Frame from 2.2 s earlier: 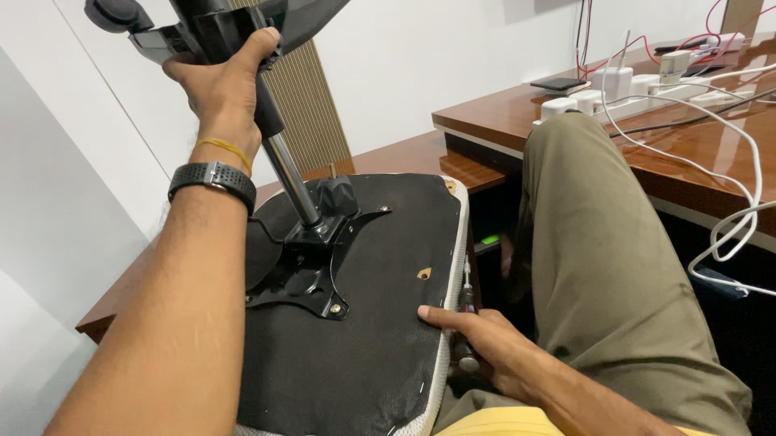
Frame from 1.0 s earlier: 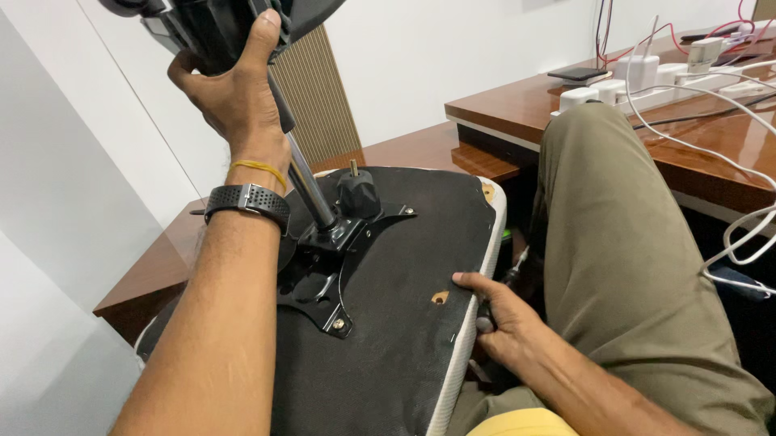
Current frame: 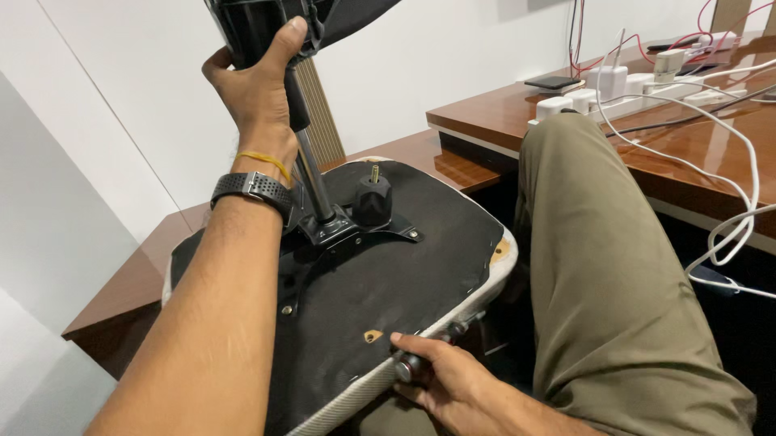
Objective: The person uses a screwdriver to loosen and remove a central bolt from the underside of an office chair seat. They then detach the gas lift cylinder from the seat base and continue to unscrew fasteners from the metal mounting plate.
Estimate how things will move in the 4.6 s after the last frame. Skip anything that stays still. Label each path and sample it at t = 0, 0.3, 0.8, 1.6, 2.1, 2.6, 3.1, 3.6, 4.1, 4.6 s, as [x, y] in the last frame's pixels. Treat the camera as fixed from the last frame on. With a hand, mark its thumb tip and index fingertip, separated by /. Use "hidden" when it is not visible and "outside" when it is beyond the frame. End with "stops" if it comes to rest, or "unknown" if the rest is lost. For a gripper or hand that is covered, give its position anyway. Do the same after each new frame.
black office chair with gas lift and base: [330, 224] [329, 235] [327, 240] stops
red and black screwdriver: [451, 332] [446, 345] [508, 294] [517, 310] [506, 303] [486, 300] [463, 276] [447, 293] stops
left hand: [297, 39]/[236, 43] [297, 54]/[220, 59] [297, 71]/[211, 72] [286, 71]/[201, 69] [282, 75]/[205, 83] [258, 93]/[181, 79] [254, 107]/[177, 80] [252, 116]/[185, 89] [259, 122]/[202, 90] [306, 224]/[294, 217]
right hand: [399, 342]/[408, 351] [396, 355]/[406, 361] [479, 303]/[480, 306] [476, 312]/[482, 318] [478, 315]/[479, 324] [474, 328]/[472, 331] [457, 298]/[451, 289] [471, 301]/[444, 304] [465, 306]/[445, 308] [461, 303]/[441, 301]

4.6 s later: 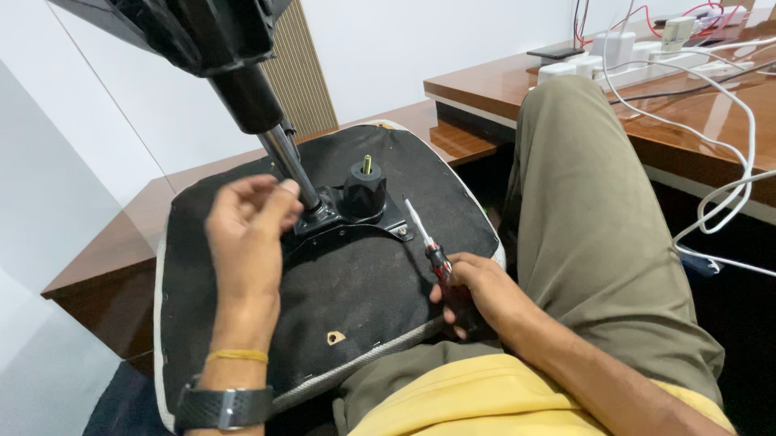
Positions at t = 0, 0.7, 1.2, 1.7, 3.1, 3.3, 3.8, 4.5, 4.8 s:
red and black screwdriver: [439, 262] [386, 293] [388, 298] [393, 296] [374, 290] [372, 287] [372, 289] [373, 287] [377, 282]
left hand: [290, 187]/[278, 181] [377, 262]/[387, 266] [388, 281]/[385, 275] [400, 287]/[381, 281] [372, 281]/[383, 285] [367, 280]/[380, 273] [376, 286]/[387, 282] [377, 284]/[393, 290] [390, 285]/[394, 305]
right hand: [450, 273]/[430, 271] [392, 338]/[388, 344] [396, 339]/[399, 343] [403, 342]/[408, 337] [398, 330]/[402, 319] [406, 327]/[401, 319] [404, 324]/[398, 327] [408, 321]/[398, 330] [401, 333]/[416, 321]

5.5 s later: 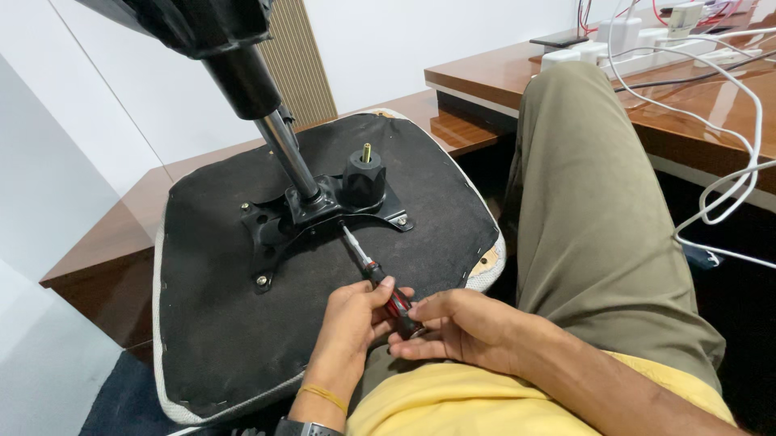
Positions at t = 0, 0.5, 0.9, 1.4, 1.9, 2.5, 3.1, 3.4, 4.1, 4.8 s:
right hand: [412, 311]/[403, 318] [415, 311]/[406, 319] [406, 322]/[419, 316] [406, 322]/[427, 312] [405, 321]/[419, 314] [408, 312]/[411, 316] [410, 319]/[427, 310] [413, 319]/[411, 321] [407, 319]/[425, 315] [417, 307]/[425, 311]

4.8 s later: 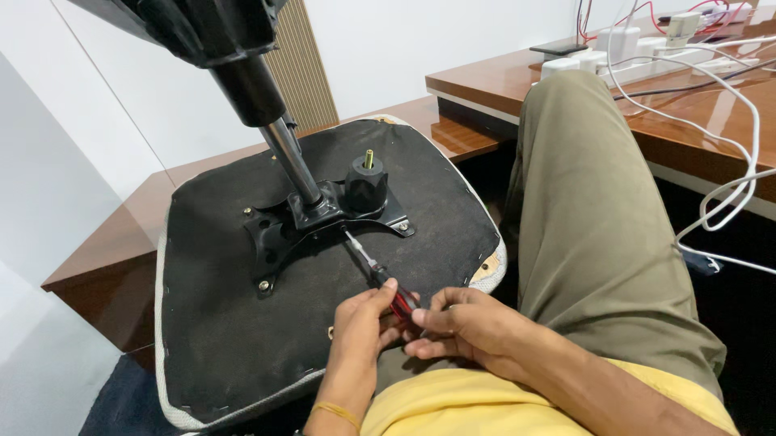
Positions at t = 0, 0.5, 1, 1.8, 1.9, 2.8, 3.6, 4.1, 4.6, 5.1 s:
left hand: [391, 280]/[403, 298] [397, 280]/[405, 299] [395, 279]/[406, 292] [398, 278]/[410, 291] [393, 279]/[407, 286] stops
right hand: [416, 311]/[425, 315] [410, 323]/[429, 312] [403, 322]/[420, 317] [408, 316]/[423, 312] [422, 297]/[413, 313] [412, 317]/[436, 308] [409, 315]/[438, 305] [409, 310]/[423, 314] [419, 302]/[418, 316] [428, 296]/[423, 311]

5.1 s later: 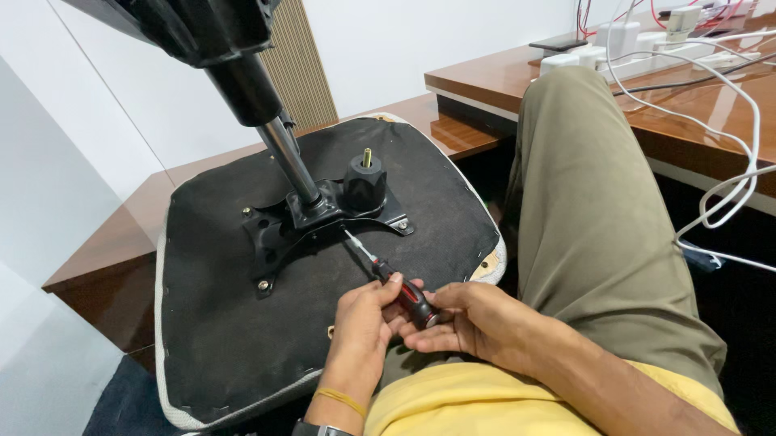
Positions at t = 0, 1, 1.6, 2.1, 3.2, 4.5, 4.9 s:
right hand: [429, 294]/[423, 308] [417, 310]/[434, 309] [417, 317]/[443, 307] [413, 316]/[436, 308] [408, 319]/[435, 307] [414, 325]/[441, 303] [415, 324]/[445, 301]

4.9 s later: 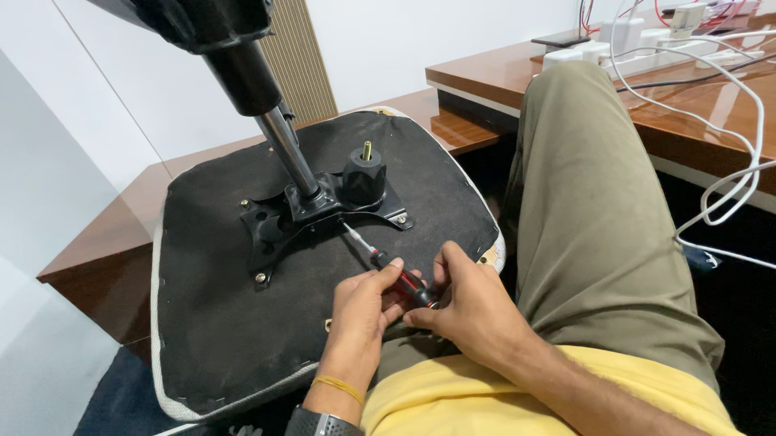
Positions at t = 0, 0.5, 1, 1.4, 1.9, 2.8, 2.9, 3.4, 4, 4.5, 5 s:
red and black screwdriver: [386, 263] [382, 266] [383, 270] [384, 266] [375, 244] [376, 242] [374, 241] [378, 252] [381, 244] [382, 244] [384, 249]
left hand: [394, 262]/[408, 273] [392, 259]/[407, 272] [392, 261]/[404, 270] [383, 261]/[398, 269] [361, 224]/[385, 225] [359, 239]/[387, 238] [361, 239]/[388, 238] [369, 242]/[398, 239] [373, 243]/[396, 245] stops
right hand: [413, 316]/[444, 294] [399, 313]/[422, 306] [411, 292]/[418, 307] [423, 278]/[419, 302] [378, 275]/[405, 239] [379, 261]/[407, 244] [391, 259]/[409, 254] [397, 271]/[426, 279] [399, 265]/[417, 254] [406, 270]/[418, 246] [400, 273]/[419, 242]

